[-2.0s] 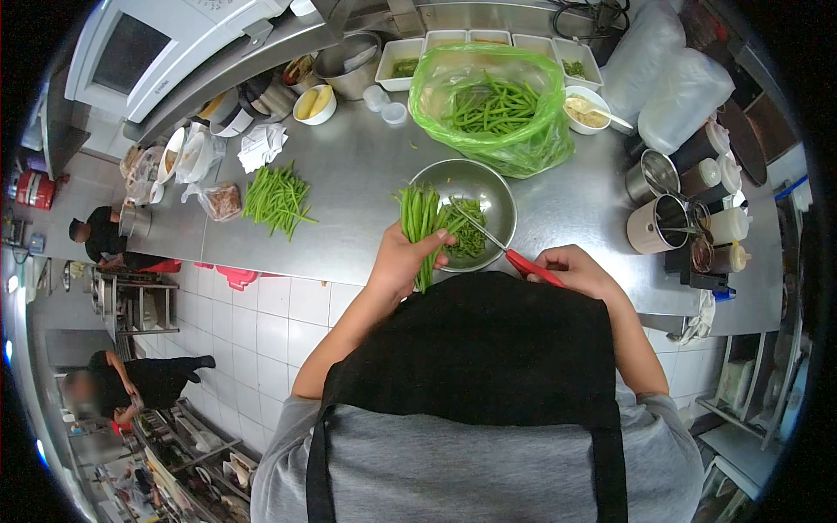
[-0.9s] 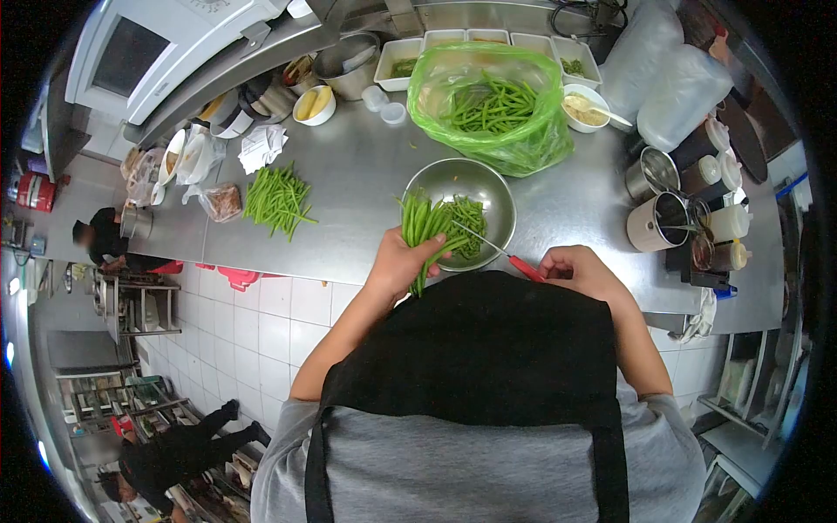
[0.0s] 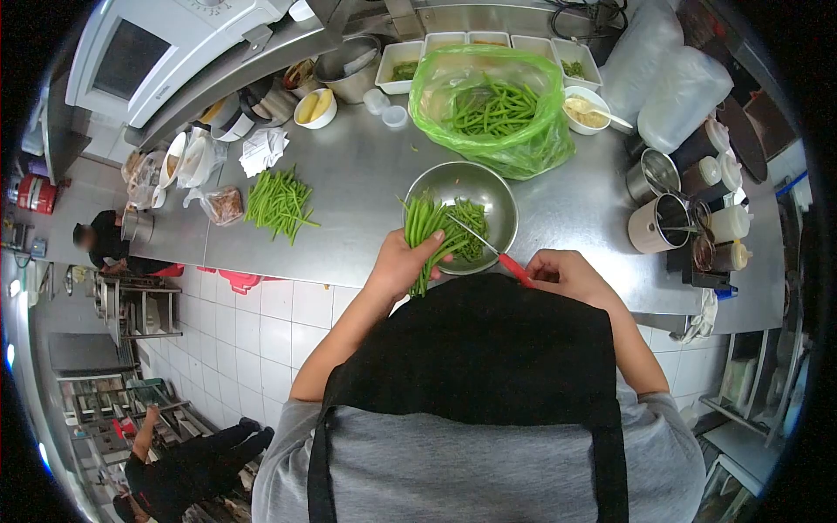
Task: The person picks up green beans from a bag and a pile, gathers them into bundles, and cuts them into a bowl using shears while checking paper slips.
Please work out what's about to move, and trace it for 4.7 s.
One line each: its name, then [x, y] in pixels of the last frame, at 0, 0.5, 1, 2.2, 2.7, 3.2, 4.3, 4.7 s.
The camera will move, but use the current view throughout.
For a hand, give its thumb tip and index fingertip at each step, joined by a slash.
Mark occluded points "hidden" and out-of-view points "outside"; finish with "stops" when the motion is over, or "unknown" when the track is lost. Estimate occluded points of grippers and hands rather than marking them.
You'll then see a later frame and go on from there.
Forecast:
red-handled kitchen shears: [501, 256] [501, 259] [507, 260] [505, 259] [506, 252] [504, 253] [584, 234] [581, 229]
bundle of green beans: [428, 233] [432, 236] [428, 233] [445, 239] [449, 231] [450, 240] [275, 188] hidden
left hand: [442, 234]/[444, 241] [447, 241]/[448, 246] [444, 246]/[440, 243] [445, 257]/[437, 249] [451, 246]/[447, 244] [452, 260]/[447, 256] [278, 200]/[259, 178] [283, 159]/[276, 134]
right hand: [530, 285]/[531, 280] [528, 281]/[530, 279] [535, 298]/[542, 287] [533, 286]/[536, 282] [527, 286]/[532, 271] [534, 281]/[537, 274] [592, 263]/[601, 258] [595, 262]/[605, 237]

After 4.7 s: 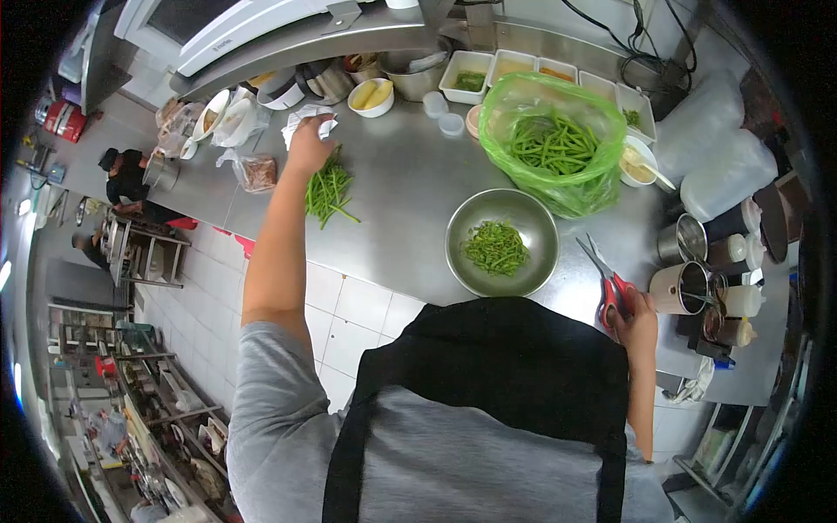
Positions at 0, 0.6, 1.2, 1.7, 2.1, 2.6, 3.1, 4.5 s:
green plastic bag of beans: [552, 144] [552, 144] [550, 143] [571, 139] [561, 129] [558, 149] [558, 155] [560, 142]
left hand: [333, 142]/[330, 115] [466, 169]/[465, 164] [502, 217]/[515, 182] [571, 124]/[584, 105] [543, 119]/[560, 104] [509, 184]/[528, 178] [509, 195]/[522, 193] [489, 149]/[499, 135]
right hand: [615, 312]/[629, 290] [621, 262]/[628, 245] [587, 182]/[583, 152] [619, 149]/[616, 124] [637, 116]/[623, 95] [610, 141]/[600, 128] [577, 151]/[563, 120] [495, 156]/[500, 147]

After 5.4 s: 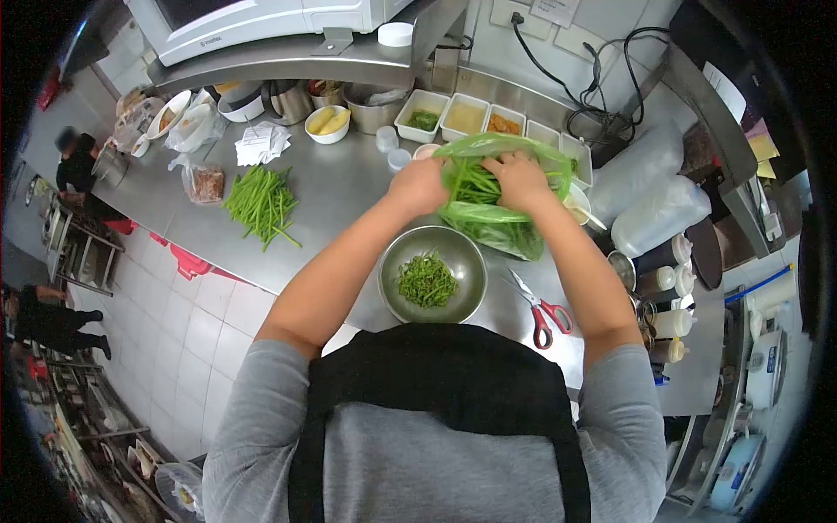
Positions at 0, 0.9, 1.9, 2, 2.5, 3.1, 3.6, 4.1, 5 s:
green plastic bag of beans: [500, 194] [513, 195] [511, 195] [510, 192] [508, 197] [512, 195] [523, 200] stops
bundle of green beans: hidden hidden hidden hidden [527, 153] [534, 157] [523, 139] [507, 162] [490, 118]
left hand: [441, 191]/[443, 161] [434, 197]/[441, 161] [425, 190]/[439, 168] [433, 192]/[443, 167] [445, 164]/[456, 130] [440, 180]/[454, 139] [529, 188]/[511, 103] [516, 193]/[521, 172] [505, 109]/[498, 89]
right hand: [506, 195]/[489, 158] [473, 187]/[469, 176] [469, 187]/[466, 181] [473, 192]/[471, 186] [521, 169]/[528, 146] [523, 146]/[524, 129] [507, 136]/[516, 120] [550, 117]/[558, 93] [503, 176]/[516, 138]

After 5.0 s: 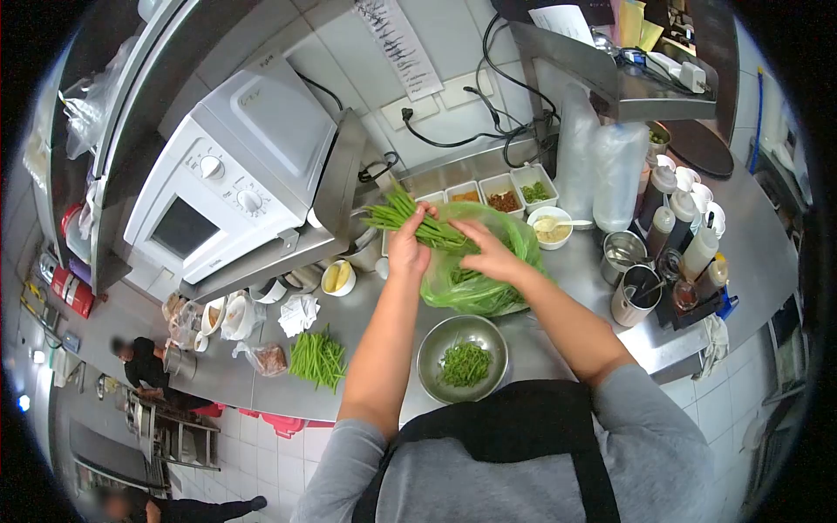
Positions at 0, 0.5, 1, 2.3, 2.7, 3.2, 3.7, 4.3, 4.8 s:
bundle of green beans: [418, 224] [432, 229] [435, 241] [425, 250] [423, 249] [421, 255] [404, 332] [397, 367] [396, 367]
single green bean: hidden hidden hidden hidden hidden hidden [444, 302] [428, 335] [436, 350]
left hand: [422, 210]/[412, 197] [442, 222]/[435, 209] [448, 230]/[443, 220] [424, 237]/[420, 228] [433, 234]/[432, 227] [442, 251]/[432, 237] [426, 329]/[417, 312] [423, 366]/[415, 359] [417, 377]/[411, 370]
right hand: [458, 257]/[452, 221] [471, 218]/[467, 205] [454, 234]/[454, 226] [476, 233]/[480, 228] [466, 238]/[462, 245] [454, 266]/[456, 258] [448, 329]/[444, 321] [436, 350]/[434, 353] [442, 341]/[439, 333]

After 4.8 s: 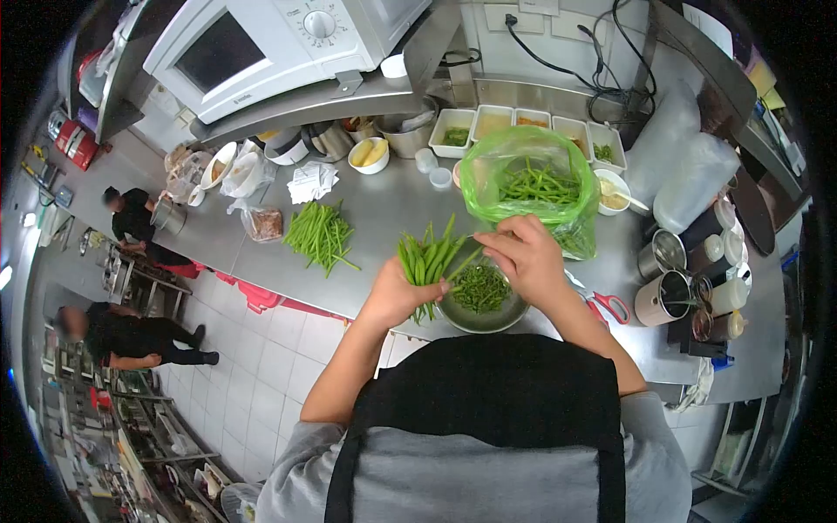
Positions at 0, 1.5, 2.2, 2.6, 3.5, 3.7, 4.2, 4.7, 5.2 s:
bundle of green beans: [425, 265] [476, 310] [474, 323] [471, 315] [485, 264] [482, 259] [478, 247] [451, 241] [433, 238]
single green bean: [466, 263] [360, 213] stops
left hand: [445, 285]/[440, 275] [473, 301]/[508, 289] [459, 316]/[500, 308] [482, 301]/[497, 294] [512, 270]/[494, 242] [505, 273]/[485, 242] [509, 256]/[487, 217] [469, 227]/[459, 219] [441, 215]/[433, 210]
right hand: [489, 255]/[490, 244] [467, 242]/[439, 246] [452, 274]/[437, 267] [451, 250]/[450, 244] [508, 241]/[485, 239] [498, 245]/[480, 241] [495, 248]/[478, 240] [497, 243]/[487, 240] [459, 266]/[464, 245]

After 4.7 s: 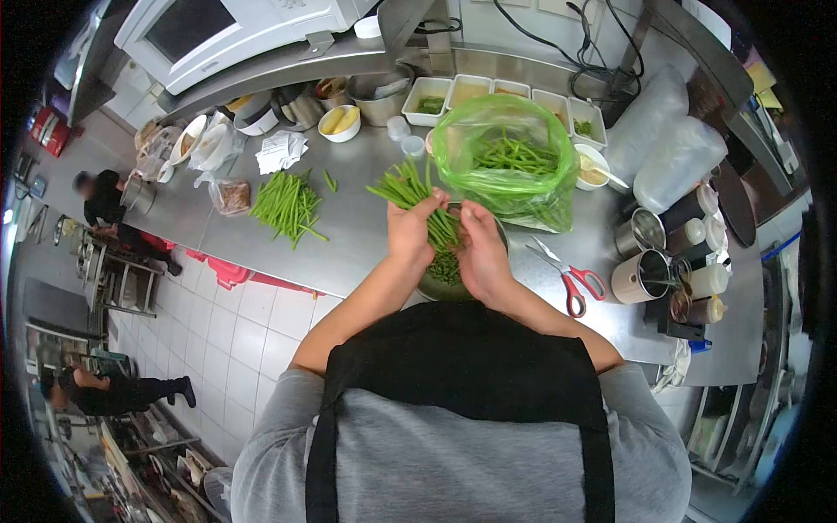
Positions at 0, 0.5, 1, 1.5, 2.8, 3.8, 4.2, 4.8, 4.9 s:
bundle of green beans: [421, 208] [403, 205] [411, 203] [409, 195] [353, 181] [387, 234] [386, 254] [365, 247] [312, 206]
left hand: [441, 194]/[430, 185] [412, 181]/[404, 176] [420, 183]/[416, 178] [418, 179]/[412, 173] [346, 158]/[344, 161] [399, 215]/[397, 206] [408, 257]/[409, 237] [381, 263]/[378, 238] [328, 222]/[322, 200]
right hand: [470, 210]/[459, 207] [430, 233]/[435, 211] [435, 238]/[441, 230] [441, 228]/[442, 210] [434, 246]/[437, 246] [464, 233]/[466, 231] [442, 243]/[440, 232] [444, 229]/[440, 237] [442, 235]/[442, 246]

